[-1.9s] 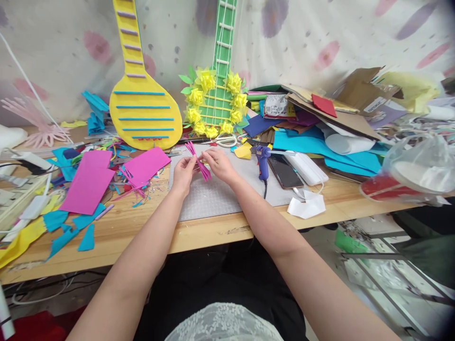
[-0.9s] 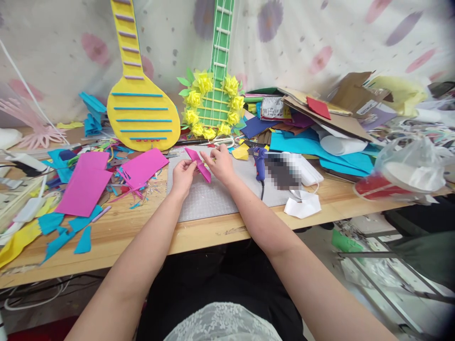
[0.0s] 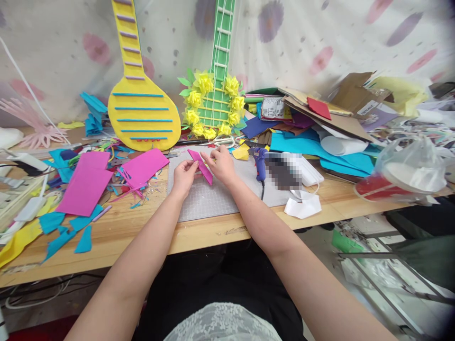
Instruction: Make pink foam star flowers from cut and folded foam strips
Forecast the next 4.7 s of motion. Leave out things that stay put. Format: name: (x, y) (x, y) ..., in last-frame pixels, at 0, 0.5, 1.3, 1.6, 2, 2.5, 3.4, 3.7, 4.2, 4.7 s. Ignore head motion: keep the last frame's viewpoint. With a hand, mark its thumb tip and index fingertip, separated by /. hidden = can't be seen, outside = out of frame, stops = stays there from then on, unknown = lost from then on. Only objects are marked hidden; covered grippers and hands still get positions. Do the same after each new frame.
right hand: (200, 152)/(208, 162) (200, 152)/(208, 162) (205, 153)/(209, 162) (206, 153)/(211, 162) (203, 157)/(210, 163) (200, 162)/(208, 160) (199, 163)/(198, 164) (199, 163)/(196, 163) (198, 161)/(199, 159) (195, 162)/(204, 164)

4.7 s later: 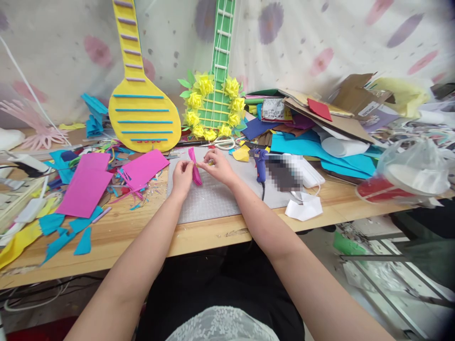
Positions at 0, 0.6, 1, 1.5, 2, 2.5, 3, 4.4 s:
right hand: (195, 163)/(205, 165) (196, 167)/(203, 166) (200, 160)/(210, 162) (198, 163)/(210, 166) (201, 158)/(214, 164) (202, 158)/(214, 163) (202, 157)/(214, 162) (222, 143)/(220, 143)

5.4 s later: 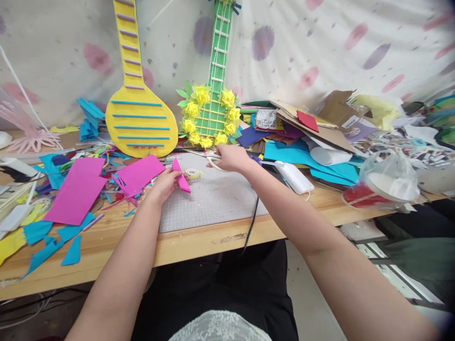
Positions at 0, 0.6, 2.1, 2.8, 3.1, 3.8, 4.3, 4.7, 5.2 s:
white-handled scissors: (210, 159) (210, 176) (210, 177) (205, 167) (223, 172) stops
small yellowish wire spool: (193, 174) (187, 161) (190, 162) (194, 168) (195, 171) stops
left hand: (182, 172)/(182, 170) (180, 167)/(179, 165) (180, 167)/(180, 165) (184, 168)/(183, 166) (186, 169)/(184, 167) (187, 171)/(190, 168) (185, 169)/(185, 168) (188, 167)/(184, 167) (193, 167)/(187, 170)
right hand: (206, 165)/(218, 158) (205, 184)/(216, 187) (205, 182)/(218, 185) (199, 165)/(201, 160) (193, 174)/(193, 168) (194, 172)/(197, 171) (193, 175)/(200, 171) stops

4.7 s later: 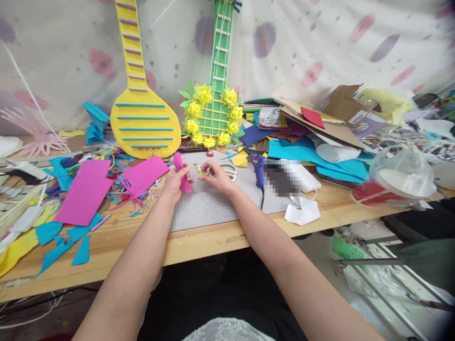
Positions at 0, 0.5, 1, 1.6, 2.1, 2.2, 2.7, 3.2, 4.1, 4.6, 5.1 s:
pink folded foam bundle: (182, 172) (183, 173) (183, 173) (188, 168) (196, 170) (198, 169) (199, 171) (192, 167) (194, 173) (196, 176) (198, 178)
small yellowish wire spool: (201, 172) (201, 172) (214, 156) (222, 152) (228, 149) stops
left hand: (192, 167)/(188, 167) (196, 167)/(191, 170) (181, 158)/(185, 167) (189, 164)/(186, 165) (197, 168)/(194, 165) (199, 168)/(194, 164) (201, 170)/(197, 170) (193, 167)/(191, 167) (197, 172)/(196, 168) (190, 175)/(191, 159) (189, 175)/(190, 165)
right hand: (198, 177)/(203, 173) (196, 177)/(202, 173) (209, 159)/(212, 156) (195, 170)/(194, 170) (196, 170)/(198, 171) (197, 169)/(200, 171) (198, 169)/(201, 171) (205, 162)/(204, 166) (201, 174)/(198, 169) (202, 173)/(197, 173) (203, 174)/(197, 174)

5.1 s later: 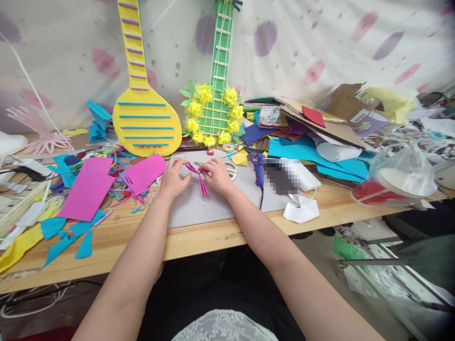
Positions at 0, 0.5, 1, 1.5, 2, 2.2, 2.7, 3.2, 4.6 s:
left hand: (190, 174)/(191, 163) (197, 175)/(195, 173) (197, 174)/(199, 175) (205, 177)/(201, 171) (198, 177)/(199, 172) (197, 173)/(197, 173) (194, 171)/(195, 171) (196, 173)/(199, 171) (200, 178)/(201, 176)

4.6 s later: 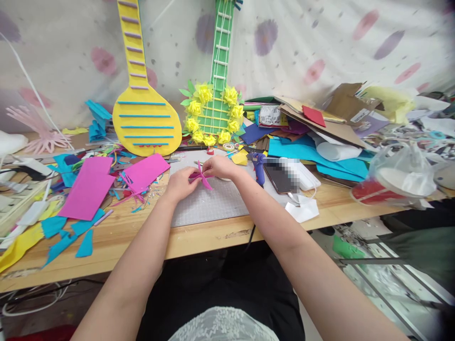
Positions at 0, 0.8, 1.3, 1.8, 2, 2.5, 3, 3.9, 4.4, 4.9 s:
pink folded foam bundle: (201, 176) (200, 176) (198, 176) (197, 172) (199, 171) (195, 168) (192, 168) (193, 173) (197, 170) (189, 168)
left hand: (200, 177)/(201, 175) (198, 178)/(197, 176) (196, 176)/(194, 177) (195, 173)/(193, 173) (193, 173)/(192, 174) (184, 170)/(184, 170) (184, 173)/(185, 169) (193, 176)/(196, 165) (187, 170)/(189, 163) (186, 173)/(181, 162)
right hand: (204, 175)/(203, 176) (202, 176)/(202, 175) (200, 176)/(200, 175) (200, 173)/(200, 170) (203, 171)/(203, 171) (204, 168)/(204, 169) (202, 168)/(202, 168) (196, 176)/(196, 173) (202, 164)/(202, 163) (229, 150)/(227, 149)

